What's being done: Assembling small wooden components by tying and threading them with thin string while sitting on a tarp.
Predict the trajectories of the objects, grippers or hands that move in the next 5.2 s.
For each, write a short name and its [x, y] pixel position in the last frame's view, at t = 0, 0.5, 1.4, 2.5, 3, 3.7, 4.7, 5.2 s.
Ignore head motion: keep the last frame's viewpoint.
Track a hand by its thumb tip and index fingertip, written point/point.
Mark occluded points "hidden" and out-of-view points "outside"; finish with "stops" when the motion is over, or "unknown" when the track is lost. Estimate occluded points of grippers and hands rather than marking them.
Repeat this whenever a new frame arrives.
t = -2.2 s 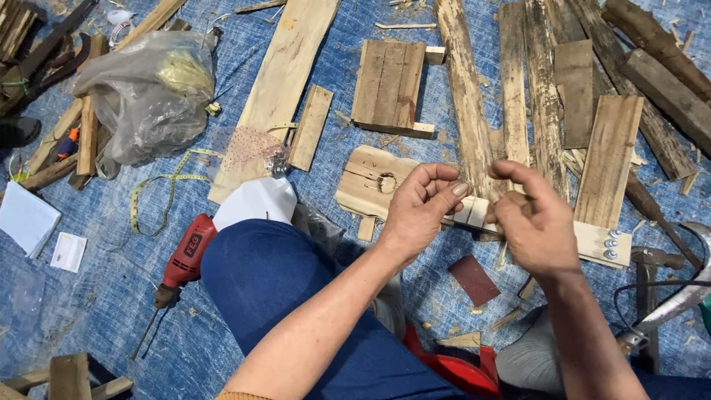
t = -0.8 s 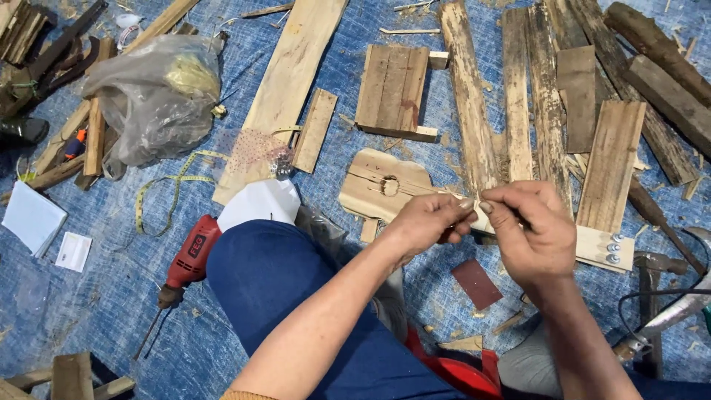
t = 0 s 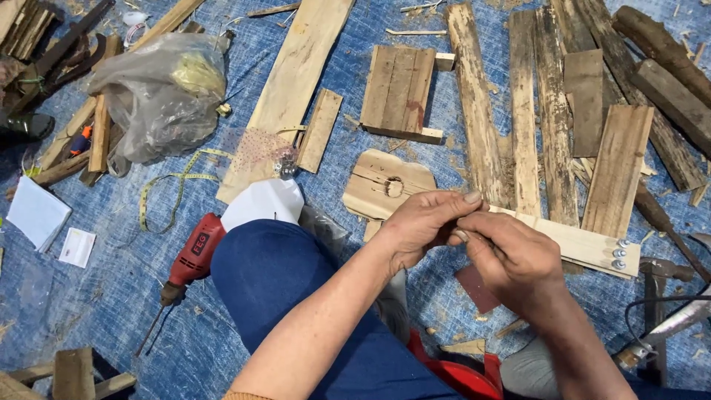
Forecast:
thin pale string: [464, 220] [450, 230] [481, 199] [481, 199] [481, 203] [479, 200] [478, 207] [494, 203]
left hand: [476, 193]/[477, 211] [476, 203]/[475, 195] [466, 196]/[483, 187] [472, 202]/[477, 194] [468, 211]/[468, 201] [463, 205]/[465, 202] [467, 206]/[471, 207] [468, 204]/[471, 204]
right hand: [463, 228]/[457, 222] [455, 234]/[449, 228] [495, 198]/[491, 195] [497, 193]/[483, 190] [501, 190]/[486, 188] [497, 190]/[491, 176] [488, 218]/[484, 225] [517, 211]/[512, 199]

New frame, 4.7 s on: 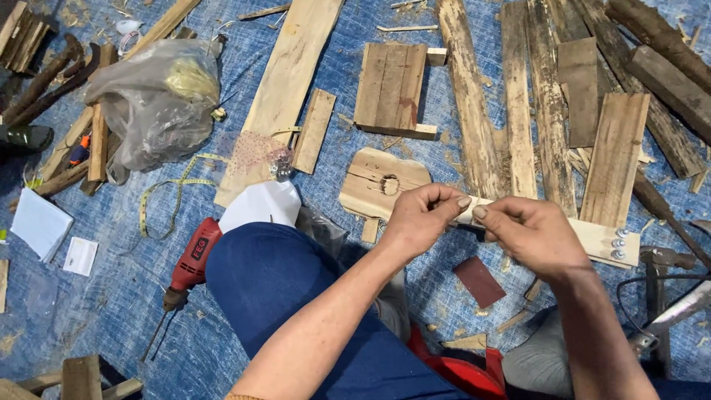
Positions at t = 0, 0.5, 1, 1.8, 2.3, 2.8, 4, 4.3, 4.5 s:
thin pale string: [472, 206] [488, 201] [482, 210] [482, 218] [495, 209] [476, 211] [508, 169] [516, 163] [516, 156]
left hand: [461, 205]/[465, 206] [462, 203]/[465, 203] [474, 217]/[476, 216] [480, 228]/[477, 229] [474, 218]/[477, 216] [469, 211]/[472, 211] [478, 171]/[485, 167] [492, 169]/[497, 175] [493, 164]/[499, 165]
right hand: [483, 216]/[480, 224] [510, 208]/[505, 196] [498, 202]/[493, 195] [484, 211]/[480, 201] [515, 214]/[508, 213] [489, 225]/[481, 211] [537, 170]/[532, 149] [548, 161]/[514, 131] [542, 160]/[526, 150]

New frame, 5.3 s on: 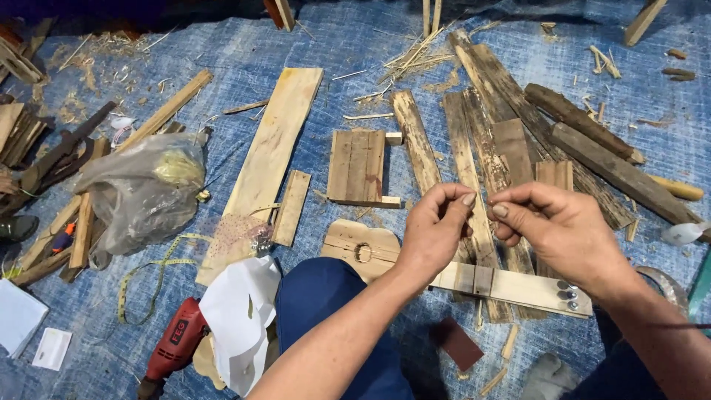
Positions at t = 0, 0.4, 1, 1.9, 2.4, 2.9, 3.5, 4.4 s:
thin pale string: [482, 204] [469, 222] [482, 212] [490, 209] [496, 206] [496, 205] [497, 211] [495, 203]
left hand: [469, 201]/[474, 199] [463, 202]/[468, 196] [466, 210]/[468, 191] [479, 212]/[477, 180] [482, 211]/[481, 180] [485, 214]/[482, 183] [491, 217]/[493, 188] [479, 208]/[477, 185]
right hand: [501, 216]/[489, 205] [491, 230]/[473, 222] [505, 225]/[490, 213] [513, 219]/[497, 201] [513, 208]/[500, 196] [513, 208]/[497, 197] [512, 215]/[498, 205] [515, 214]/[503, 204]

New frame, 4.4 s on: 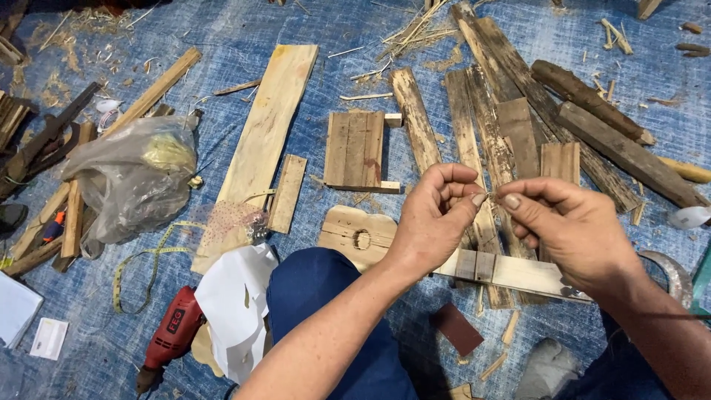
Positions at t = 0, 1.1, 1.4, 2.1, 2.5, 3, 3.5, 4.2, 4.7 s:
thin pale string: [492, 196] [492, 204] [490, 204] [493, 204] [493, 206] [504, 215] [498, 210] [501, 211] [505, 207]
left hand: [476, 201]/[474, 177] [477, 203]/[476, 180] [477, 202]/[475, 178] [482, 206]/[480, 180] [486, 202]/[481, 181] [496, 214]/[494, 187] [493, 204]/[500, 201] [494, 208]/[500, 207] [491, 202]/[496, 196]
right hand: [513, 206]/[501, 196] [512, 230]/[502, 219] [508, 224]/[503, 214] [505, 220]/[503, 211] [510, 226]/[506, 218] [514, 230]/[507, 218] [513, 235]/[508, 226] [517, 224]/[512, 209] [523, 229]/[523, 211]

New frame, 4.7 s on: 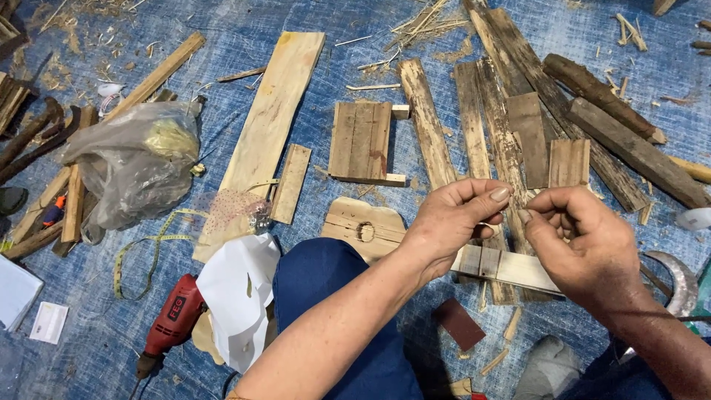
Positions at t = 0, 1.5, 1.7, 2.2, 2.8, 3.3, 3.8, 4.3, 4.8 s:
left hand: [501, 199]/[507, 193] [508, 203]/[514, 204] [508, 201]/[515, 206] [507, 199]/[513, 205] [505, 195]/[510, 198] [508, 195]/[514, 197] [504, 195]/[510, 195] [496, 191]/[504, 183] [497, 195]/[503, 184]
right hand: [534, 227]/[534, 209] [531, 219]/[526, 205] [532, 222]/[524, 204] [536, 220]/[537, 202] [526, 226]/[536, 208] [526, 224]/[529, 206] [533, 219]/[536, 190] [538, 217]/[541, 207] [520, 228]/[516, 214]

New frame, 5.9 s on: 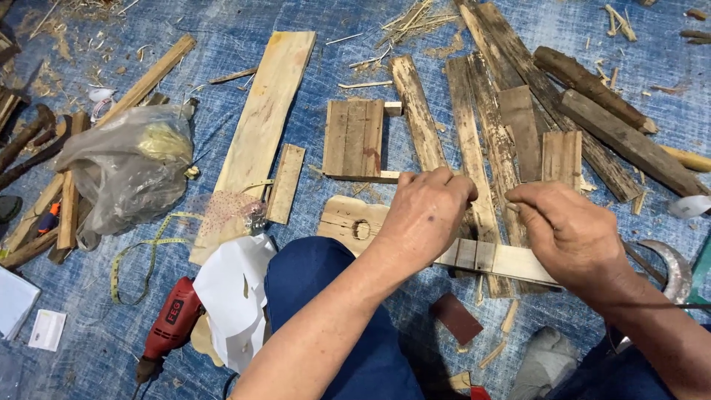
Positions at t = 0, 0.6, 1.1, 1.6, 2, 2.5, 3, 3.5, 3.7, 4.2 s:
thin pale string: [491, 204] [499, 208] [504, 215] [498, 213] [499, 217] [501, 225] [496, 222] [509, 218] [512, 220] [519, 215]
left hand: [463, 203]/[465, 199] [496, 207]/[495, 206] [499, 214]/[506, 206] [492, 213]/[489, 211] [497, 221]/[501, 212] [495, 227]/[502, 218] [486, 223]/[482, 227] [494, 219]/[483, 233] [498, 218]/[488, 232] [509, 215]/[505, 223]
right hand: [527, 213]/[512, 195] [511, 211]/[505, 195] [512, 217]/[501, 208] [509, 224]/[496, 209] [508, 224]/[504, 202] [508, 234]/[503, 212] [507, 237]/[498, 212] [547, 225]/[546, 214] [542, 249]/[539, 239] [530, 237]/[525, 217]

